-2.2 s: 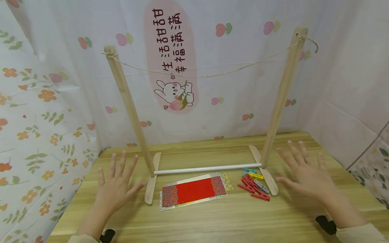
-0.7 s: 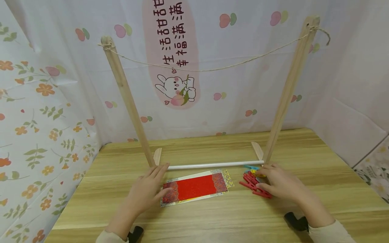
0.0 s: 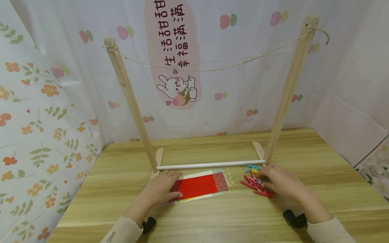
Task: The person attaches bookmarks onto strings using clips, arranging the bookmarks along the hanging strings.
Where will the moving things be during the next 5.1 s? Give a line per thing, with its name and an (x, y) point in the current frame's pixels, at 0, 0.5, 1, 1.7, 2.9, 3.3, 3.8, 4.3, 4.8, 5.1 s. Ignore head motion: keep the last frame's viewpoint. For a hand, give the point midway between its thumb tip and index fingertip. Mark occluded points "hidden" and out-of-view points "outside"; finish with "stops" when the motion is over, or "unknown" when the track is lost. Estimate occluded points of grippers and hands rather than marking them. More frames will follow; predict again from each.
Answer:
red bookmark: (196, 186) (196, 186) (196, 186) (195, 183) (203, 169) (213, 155) (223, 138) (238, 128) (247, 115) (248, 108)
grey clip: (260, 182) (260, 182) (261, 182) (262, 177) (265, 160) (264, 149) (269, 124) (279, 95) (286, 68) (293, 51)
left hand: (184, 186) (184, 191) (184, 190) (183, 181) (190, 170) (198, 162) (207, 150) (220, 141) (228, 129) (229, 125)
right hand: (261, 184) (263, 187) (263, 184) (261, 179) (263, 163) (264, 149) (271, 121) (280, 91) (292, 61) (300, 43)

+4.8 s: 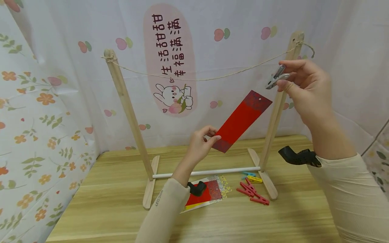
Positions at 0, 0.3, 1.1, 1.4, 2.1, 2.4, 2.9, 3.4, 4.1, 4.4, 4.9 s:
red bookmark: (241, 122) (243, 116) (257, 106) (258, 102) (264, 99) (267, 99) (269, 96) (271, 96) (275, 100) (272, 100) (272, 100)
grey clip: (277, 78) (282, 62) (290, 42) (288, 42) (284, 49) (285, 50) (286, 51) (285, 50) (285, 57) (282, 58) (282, 58)
left hand: (223, 136) (224, 132) (238, 125) (240, 122) (247, 119) (250, 120) (255, 119) (259, 120) (253, 125) (245, 129) (225, 141)
right hand: (282, 72) (288, 55) (294, 31) (291, 32) (288, 37) (288, 38) (288, 41) (287, 42) (291, 44) (301, 46) (301, 91)

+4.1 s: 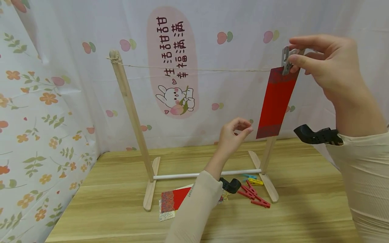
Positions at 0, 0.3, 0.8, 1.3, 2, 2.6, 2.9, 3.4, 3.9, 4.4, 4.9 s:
red bookmark: (180, 198) (180, 198) (180, 198) (180, 198) (180, 198) (180, 198) (197, 195) stops
left hand: (255, 127) (247, 132) (227, 143) (204, 157) (190, 176) (194, 191) (194, 195) (194, 199) (194, 198) (194, 192) (193, 193)
right hand: (295, 48) (304, 49) (303, 94) (289, 131) (263, 160) (255, 173) (254, 177) (254, 184) (255, 187) (256, 183) (252, 176)

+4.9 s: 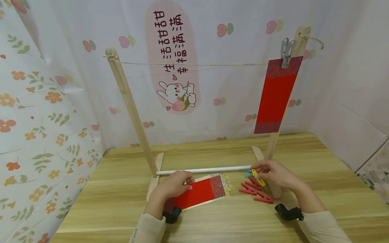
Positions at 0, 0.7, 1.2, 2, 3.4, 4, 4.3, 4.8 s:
red bookmark: (196, 193) (203, 195) (207, 183) (223, 153) (243, 118) (244, 109) (249, 107) (252, 106)
yellow clip: (258, 178) (258, 174) (257, 164) (258, 131) (266, 65) (264, 53) stops
left hand: (194, 189) (202, 190) (203, 179) (215, 153) (235, 122) (236, 114) (240, 112) (244, 111)
right hand: (255, 173) (255, 168) (256, 160) (260, 128) (271, 56) (269, 43) (268, 39) (265, 39)

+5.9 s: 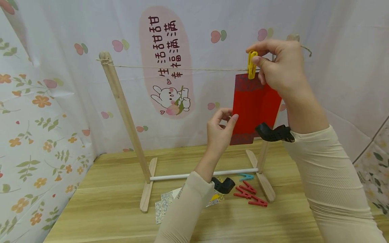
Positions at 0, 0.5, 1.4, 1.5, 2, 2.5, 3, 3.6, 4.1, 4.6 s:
cream bookmark: (172, 198) (172, 198) (172, 198) (172, 198) (172, 198) (172, 198) (172, 198) (190, 193) stops
left hand: (239, 114) (242, 111) (232, 118) (225, 122) (203, 144) (191, 167) (190, 185) (191, 197) (192, 197) (192, 192)
right hand: (253, 53) (257, 53) (257, 59) (261, 57) (276, 82) (267, 131) (253, 154) (245, 180) (248, 191) (252, 196)

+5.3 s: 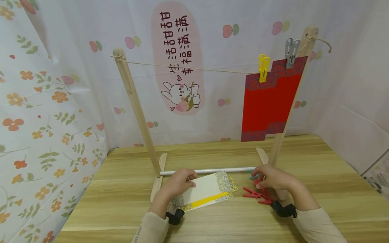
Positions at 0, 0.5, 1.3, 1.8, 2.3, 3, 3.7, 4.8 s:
cream bookmark: (201, 188) (201, 188) (195, 179) (195, 170) (202, 154) (212, 132) (219, 120) (225, 112)
red clip: (258, 183) (255, 179) (250, 178) (247, 173) (242, 153) (243, 109) (246, 75) (246, 60)
left hand: (199, 183) (199, 184) (193, 176) (192, 169) (197, 156) (205, 138) (208, 127) (215, 121)
right hand: (257, 184) (254, 183) (248, 180) (245, 175) (242, 151) (245, 105) (250, 66) (249, 48)

